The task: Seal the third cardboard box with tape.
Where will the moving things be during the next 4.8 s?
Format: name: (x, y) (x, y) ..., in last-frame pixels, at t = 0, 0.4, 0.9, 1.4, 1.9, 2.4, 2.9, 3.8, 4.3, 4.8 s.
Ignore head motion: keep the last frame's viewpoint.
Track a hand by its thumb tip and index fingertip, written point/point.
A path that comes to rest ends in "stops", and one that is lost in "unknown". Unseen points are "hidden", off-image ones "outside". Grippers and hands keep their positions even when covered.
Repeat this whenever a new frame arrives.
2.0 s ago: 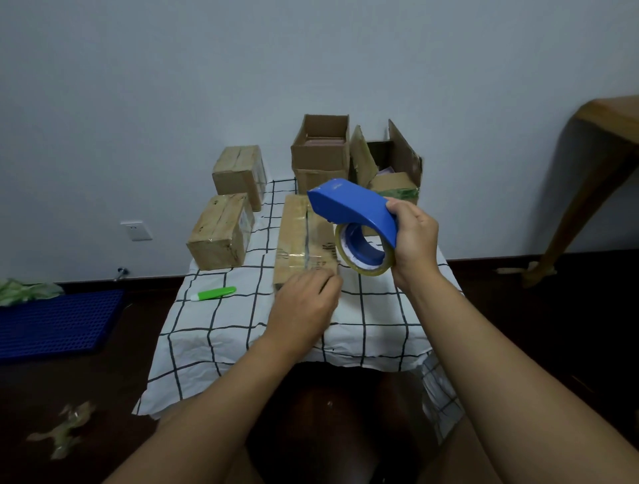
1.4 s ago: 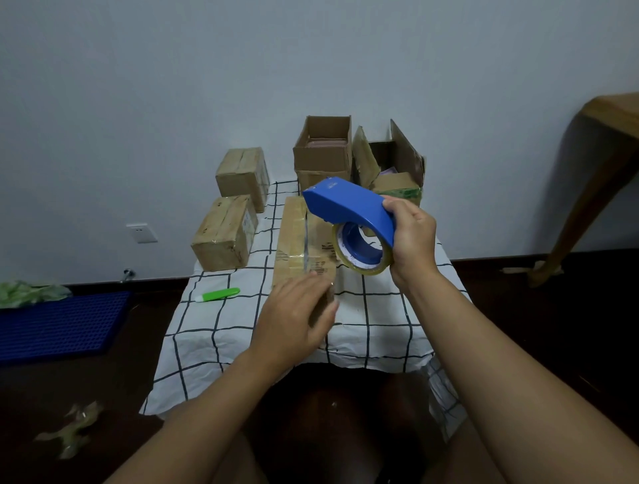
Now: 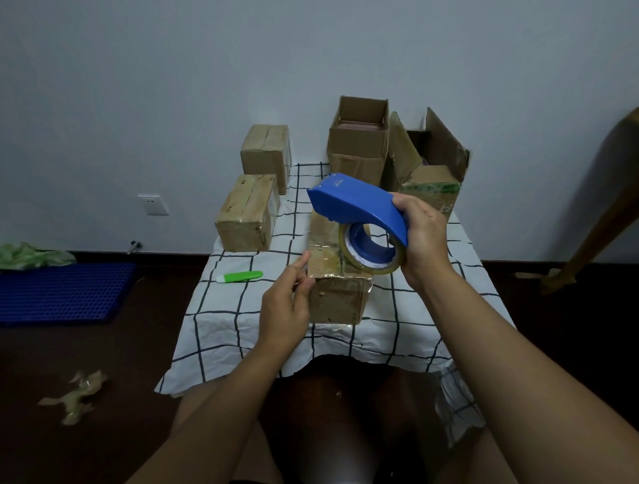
blue tape dispenser: (361, 216) (362, 216) (362, 216) (361, 215) (362, 215) (369, 210) (394, 204) (410, 213) (422, 212) (452, 224)
narrow taped cardboard box: (338, 269) (341, 270) (341, 270) (342, 269) (343, 270) (347, 266) (344, 249) (344, 250) (344, 251) (330, 249)
left hand: (309, 278)/(304, 273) (314, 277)/(316, 255) (314, 284)/(317, 256) (332, 280)/(323, 263) (353, 274)/(326, 267) (369, 272)/(333, 258) (374, 289)/(348, 273) (341, 297)/(354, 265) (351, 299)/(347, 252) (353, 279)/(330, 253)
right hand: (394, 201)/(384, 198) (393, 199)/(383, 197) (394, 202)/(385, 199) (392, 200)/(383, 200) (394, 201)/(384, 199) (403, 198)/(394, 196) (428, 197)/(422, 192) (448, 203)/(441, 198) (462, 204)/(452, 198) (498, 210)/(489, 213)

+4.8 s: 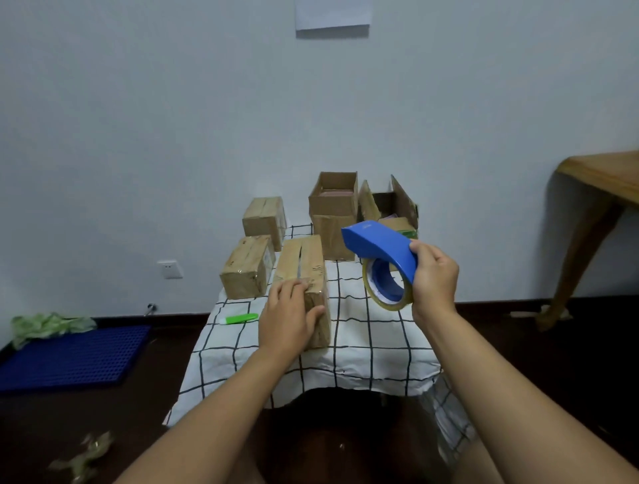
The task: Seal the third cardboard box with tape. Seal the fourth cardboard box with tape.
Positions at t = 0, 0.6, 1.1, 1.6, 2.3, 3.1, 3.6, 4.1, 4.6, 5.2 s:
blue tape dispenser: (382, 255) (353, 219) (343, 217) (351, 222) (384, 224) (373, 208) (389, 203) (392, 207) (364, 232) (362, 205)
narrow taped cardboard box: (303, 283) (286, 234) (289, 221) stops
larger cardboard box with white shipping label: (333, 213) (333, 213) (333, 213) (333, 213) (333, 224) (309, 296) (305, 292) (313, 290) (312, 291) (320, 296)
left hand: (322, 306)/(304, 287) (302, 248)/(291, 234) (303, 236)/(296, 225) (307, 229)/(296, 209) (322, 218)/(324, 219) (246, 275)/(262, 270) (297, 287)/(307, 288) (269, 299)/(283, 283) (277, 269)/(268, 252) (283, 273)/(287, 259)
right hand: (413, 243)/(404, 246) (375, 206)/(367, 207) (362, 206)/(355, 203) (370, 213)/(362, 210) (408, 213)/(400, 211) (408, 195)/(396, 194) (424, 189)/(415, 188) (422, 198)/(414, 197) (385, 219)/(378, 219) (387, 194)/(378, 192)

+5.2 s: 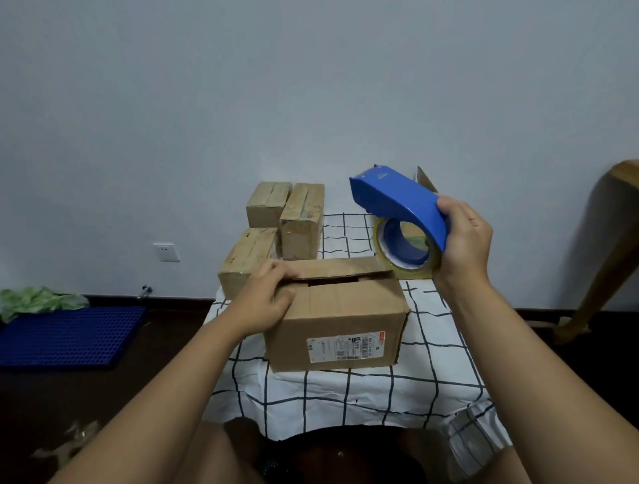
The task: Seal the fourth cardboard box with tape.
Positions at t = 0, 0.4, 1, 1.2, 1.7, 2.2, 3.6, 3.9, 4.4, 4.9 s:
blue tape dispenser: (401, 214) (347, 234) (339, 242) (338, 242) (335, 243) (335, 244) (374, 256) stops
left hand: (294, 286)/(299, 268) (297, 284)/(306, 275) (288, 269)/(303, 267) (266, 217)/(288, 234) (285, 226)/(288, 236) (285, 242)/(288, 244) (245, 276)/(248, 278) (252, 278)/(253, 279) (261, 280)/(262, 281) (270, 291)/(279, 291)
right hand: (436, 202)/(425, 201) (372, 216)/(361, 217) (362, 223)/(350, 223) (361, 224)/(349, 224) (357, 226)/(344, 223) (357, 226)/(343, 225) (380, 221)/(368, 232) (384, 222)/(372, 230) (394, 222)/(380, 231) (390, 221)/(378, 229)

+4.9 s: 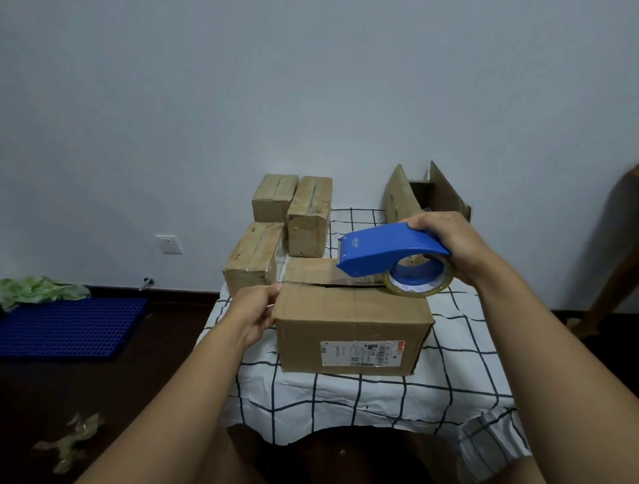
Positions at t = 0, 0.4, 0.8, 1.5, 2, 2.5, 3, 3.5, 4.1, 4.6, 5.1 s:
blue tape dispenser: (396, 255) (396, 256) (396, 256) (396, 255) (417, 262) (419, 260) (466, 271) (478, 269) (489, 283) (503, 295) (516, 301)
larger cardboard box with white shipping label: (351, 318) (351, 319) (351, 319) (359, 322) (365, 324) (377, 321) (379, 320) (387, 314) (389, 313) (390, 308) (401, 314)
left hand: (278, 290)/(287, 291) (283, 294)/(291, 291) (285, 292)/(289, 298) (337, 297)/(294, 259) (335, 297)/(297, 262) (397, 322)/(375, 257) (393, 318)/(370, 258) (438, 310)/(399, 257) (435, 307)/(410, 260) (453, 308)/(419, 266) (454, 309)/(445, 277)
right hand: (410, 220)/(396, 228) (409, 220)/(397, 228) (409, 220)/(396, 228) (409, 222)/(397, 231) (427, 225)/(414, 239) (434, 225)/(419, 237) (478, 237)/(464, 248) (495, 237)/(481, 244) (505, 255)/(492, 260) (524, 270)/(511, 272) (537, 274)/(518, 279)

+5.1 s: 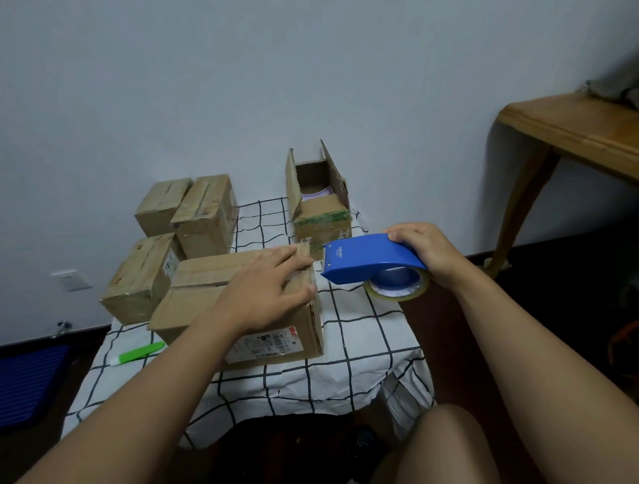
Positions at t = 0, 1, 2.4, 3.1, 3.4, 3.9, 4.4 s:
blue tape dispenser: (376, 263) (362, 260) (360, 248) (291, 213) (228, 228) stops
left hand: (314, 286)/(312, 256) (312, 285)/(313, 258) (315, 287)/(308, 292) (233, 265)/(220, 252) (225, 289)/(198, 262) (217, 316)/(190, 266) (235, 323)/(213, 270)
right hand: (389, 234)/(374, 242) (357, 224)/(364, 242) (386, 224)/(376, 242) (323, 194)/(311, 200) (257, 209)/(255, 222) (266, 211)/(249, 216) (262, 212)/(245, 221)

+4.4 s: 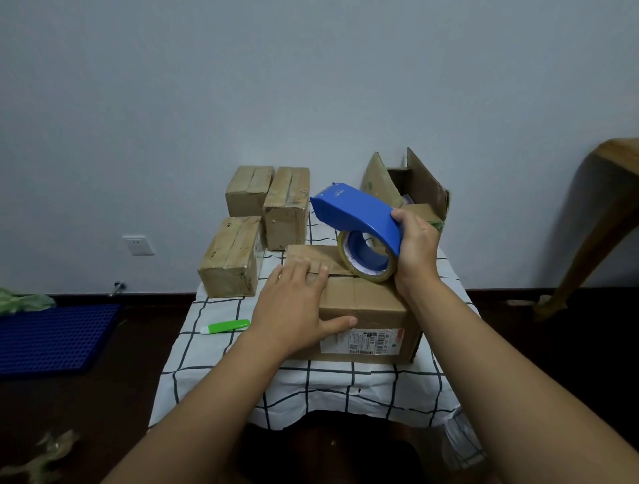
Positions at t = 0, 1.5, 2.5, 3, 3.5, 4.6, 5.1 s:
blue tape dispenser: (359, 225) (310, 232) (412, 221) (321, 232) (325, 232) (451, 238) (468, 244)
left hand: (356, 316)/(326, 259) (348, 316)/(308, 273) (351, 307)/(318, 272) (349, 303)/(308, 274) (347, 302)/(307, 273) (444, 299)/(383, 256) (332, 315)/(336, 264)
right hand: (392, 211)/(380, 217) (342, 210)/(342, 230) (446, 199)/(438, 216) (354, 215)/(357, 231) (358, 214)/(356, 232) (494, 234)/(491, 245) (508, 244)/(502, 251)

